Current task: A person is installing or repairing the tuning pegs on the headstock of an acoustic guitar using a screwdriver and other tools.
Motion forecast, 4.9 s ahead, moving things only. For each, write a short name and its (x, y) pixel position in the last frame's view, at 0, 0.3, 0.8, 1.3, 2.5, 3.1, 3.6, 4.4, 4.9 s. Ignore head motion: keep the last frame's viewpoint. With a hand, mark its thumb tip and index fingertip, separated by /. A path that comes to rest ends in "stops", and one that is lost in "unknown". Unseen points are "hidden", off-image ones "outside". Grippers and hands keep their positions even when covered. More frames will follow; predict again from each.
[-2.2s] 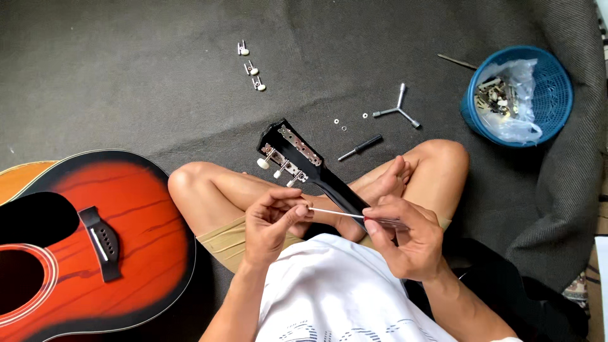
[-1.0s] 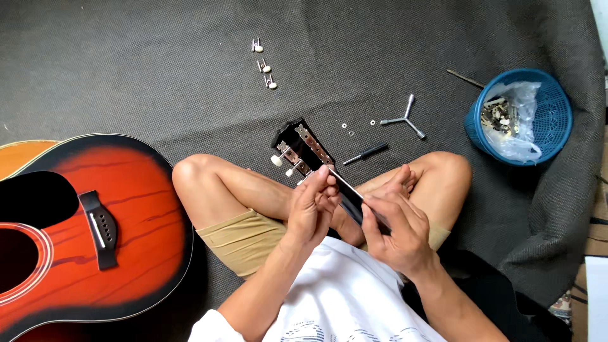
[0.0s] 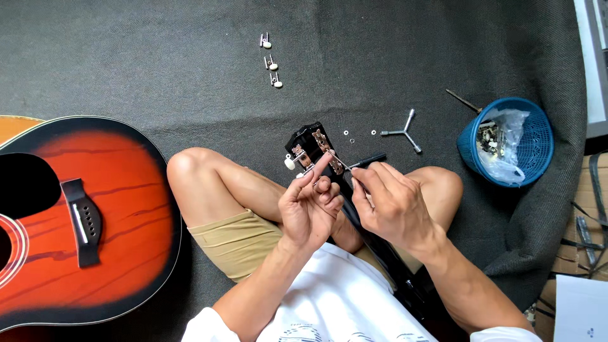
red-handled screwdriver: (353, 172) (349, 171) (337, 165) stops
black-necked acoustic guitar: (386, 255) (386, 255) (386, 255) (386, 255) (377, 245) stops
left hand: (310, 176)/(330, 154) (299, 169)/(330, 152) (332, 170)/(345, 159) (306, 170)/(260, 146) (325, 151)/(313, 148) (325, 151)/(313, 148) (325, 152)/(313, 149) (324, 154)/(307, 139) (324, 154)/(308, 132)
right hand: (354, 176)/(353, 174) (344, 170)/(345, 172) (336, 169)/(347, 172) (337, 180)/(350, 171) (345, 177)/(357, 175) (350, 180)/(361, 177) (342, 181)/(350, 172) (341, 178)/(340, 168) (348, 179)/(346, 171)

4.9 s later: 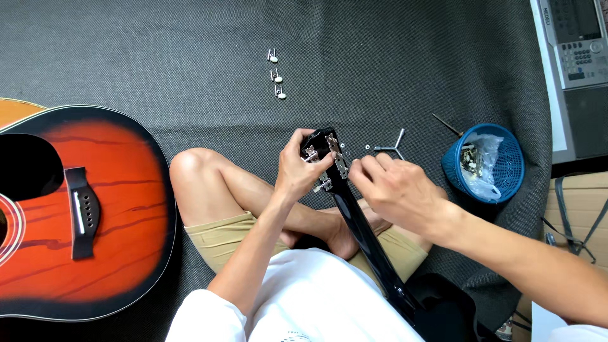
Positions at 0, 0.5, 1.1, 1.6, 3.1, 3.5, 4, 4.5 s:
red-handled screwdriver: (353, 166) (355, 169) (357, 170) (356, 171) (350, 156) (355, 154) stops
left hand: (333, 157)/(318, 136) (332, 156)/(318, 137) (331, 155)/(317, 135) (332, 155)/(318, 135) (326, 141)/(322, 136) stops
right hand: (360, 176)/(358, 169) (364, 183)/(361, 174) (371, 181)/(368, 175) (364, 175)/(363, 170) (358, 165)/(358, 162) (364, 166)/(370, 161) stops

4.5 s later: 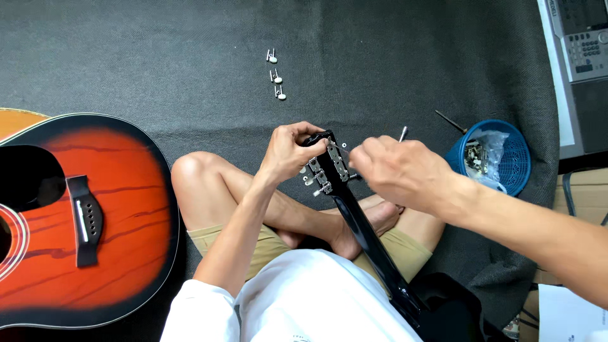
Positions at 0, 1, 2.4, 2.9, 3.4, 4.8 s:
right hand: (366, 165)/(368, 159) (353, 164)/(367, 158) (360, 160)/(363, 157) (354, 161)/(355, 156) (342, 164)/(343, 160) (358, 153)/(355, 151)

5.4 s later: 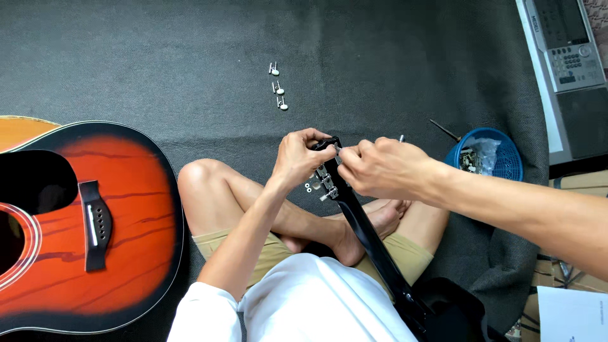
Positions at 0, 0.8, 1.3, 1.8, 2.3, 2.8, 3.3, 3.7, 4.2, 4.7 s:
red-handled screwdriver: (355, 158) (359, 157) (357, 166) (352, 166) (366, 165) (354, 172) (352, 169) (380, 176) (381, 201) (380, 201)
left hand: (332, 150)/(331, 141) (330, 151)/(333, 139) (331, 152)/(330, 139) (330, 152)/(329, 140) (331, 153)/(331, 141) (329, 154)/(327, 146) (331, 156)/(328, 147) (325, 150)/(323, 144) (343, 185)/(320, 171) (340, 181)/(327, 178)
right hand: (357, 166)/(355, 162) (375, 167)/(369, 161) (371, 177)/(364, 166) (369, 176)/(362, 166) (364, 172)/(373, 162) (362, 181)/(358, 173) (353, 173)/(356, 171) (384, 181)/(381, 174) (383, 206)/(380, 197) (380, 204)/(379, 195)

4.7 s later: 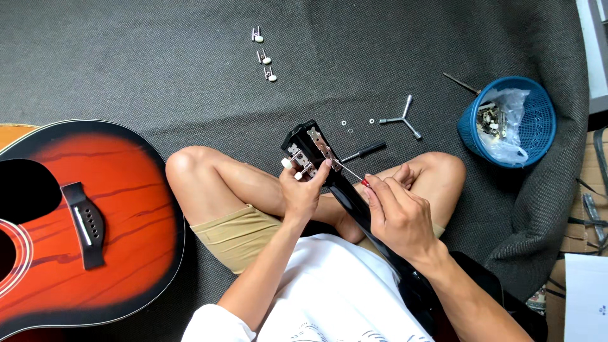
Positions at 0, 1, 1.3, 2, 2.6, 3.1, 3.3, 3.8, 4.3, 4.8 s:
red-handled screwdriver: (366, 183) (360, 183) (353, 183) (348, 182) (353, 180) (349, 179) (352, 181) (349, 185) (346, 186) (352, 179)
right hand: (366, 187)/(365, 177) (359, 189)/(358, 179) (359, 183)/(359, 177) (368, 187)/(374, 188) (362, 188)/(378, 184) (357, 188)/(373, 185) (362, 191)/(371, 183) (358, 194)/(370, 195) (359, 190)/(350, 185) (352, 192)/(359, 176)

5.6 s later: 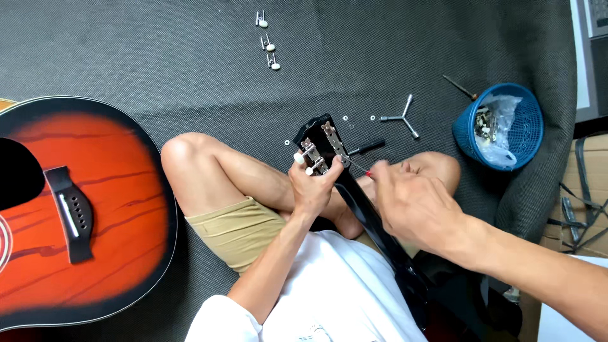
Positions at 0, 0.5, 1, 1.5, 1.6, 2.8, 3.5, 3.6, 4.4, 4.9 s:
left hand: (341, 158)/(327, 154) (339, 156)/(329, 154) (340, 156)/(328, 151) (339, 159)/(328, 154) (339, 159)/(328, 155) (334, 146)/(321, 141) (335, 144)/(323, 139) (335, 144)/(322, 138) (332, 147)/(321, 142) (331, 147)/(320, 144)
right hand: (384, 190)/(384, 174) (386, 184)/(382, 177) (385, 189)/(387, 183) (375, 187)/(368, 174) (371, 187)/(366, 175) (377, 175)/(378, 166) (377, 174)/(376, 165) (377, 175)/(377, 166) (374, 175)/(362, 162) (374, 181)/(371, 170)

